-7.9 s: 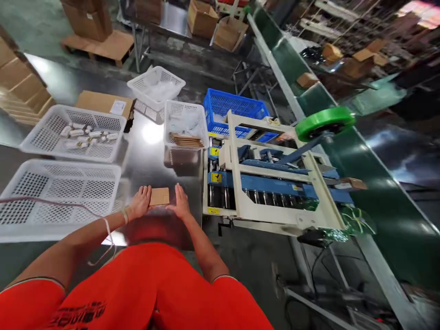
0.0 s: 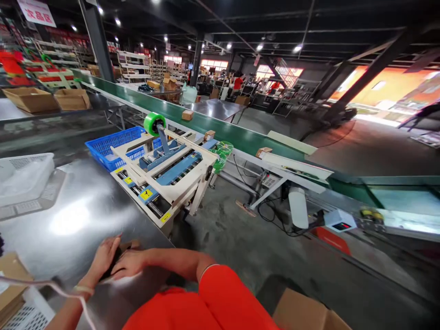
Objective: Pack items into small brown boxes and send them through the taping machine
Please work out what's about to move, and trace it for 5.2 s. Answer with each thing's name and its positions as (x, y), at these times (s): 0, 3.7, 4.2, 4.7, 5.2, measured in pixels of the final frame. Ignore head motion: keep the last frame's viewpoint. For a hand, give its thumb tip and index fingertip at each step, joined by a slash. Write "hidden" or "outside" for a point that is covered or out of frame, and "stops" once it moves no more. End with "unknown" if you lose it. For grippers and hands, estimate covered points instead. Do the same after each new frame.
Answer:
small brown cardboard box: (124, 254) (104, 263) (114, 261) (124, 265) (127, 264)
left hand: (123, 238)/(128, 239) (118, 270)/(112, 270) (115, 272)/(106, 255) unknown
right hand: (109, 278)/(115, 277) (111, 254)/(105, 268) unknown

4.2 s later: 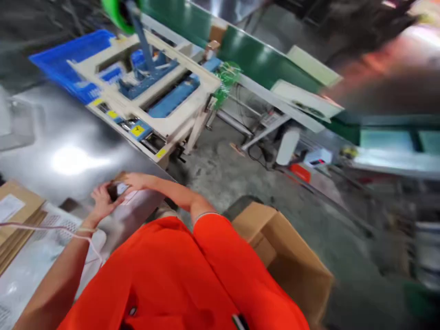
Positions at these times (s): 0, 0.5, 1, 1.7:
small brown cardboard box: (117, 188) (127, 190) (130, 190) (128, 122)

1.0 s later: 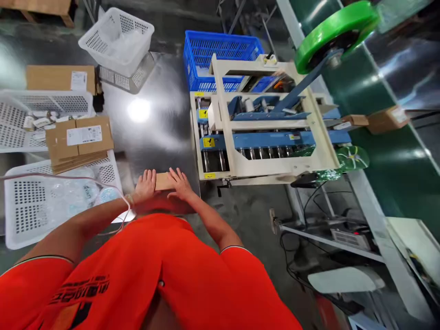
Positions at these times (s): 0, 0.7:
small brown cardboard box: (164, 182) (207, 128)
left hand: (160, 190)/(154, 171) (211, 142)/(204, 121)
right hand: (167, 193)/(167, 174) (180, 180)/(184, 174)

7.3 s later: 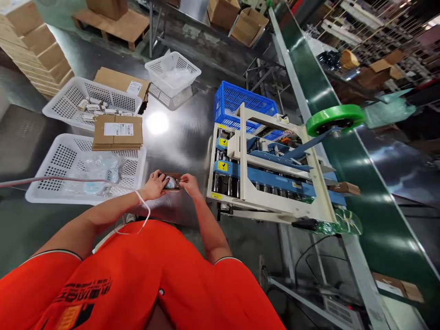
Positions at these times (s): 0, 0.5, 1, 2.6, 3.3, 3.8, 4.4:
small brown cardboard box: (118, 129) (118, 129) (118, 129) (122, 131) (177, 166) (172, 178) (181, 184)
left hand: (166, 191)/(169, 181) (155, 184)/(162, 174) (161, 192)/(165, 178) (107, 139)/(101, 139) (159, 164)/(160, 157) (170, 171)/(160, 177) unknown
right hand: (178, 181)/(177, 179) (175, 192)/(174, 193) (173, 190)/(170, 179) (151, 145)/(150, 143) (188, 167)/(186, 167) (183, 179)/(181, 169) (177, 192)/(174, 192)

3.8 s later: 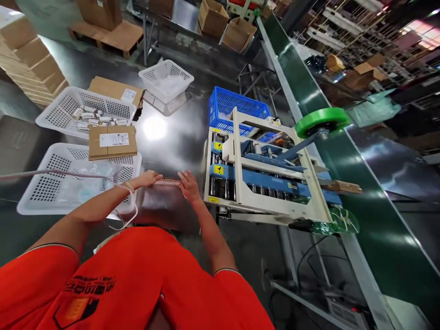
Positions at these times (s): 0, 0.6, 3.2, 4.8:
small brown cardboard box: (168, 183) (176, 190) (165, 188) (163, 187)
bagged round light-blue item: hidden hidden (157, 158) (162, 187)
right hand: (179, 184)/(176, 175) (173, 198)/(170, 198) (158, 172)/(150, 165) (171, 195)/(170, 198)

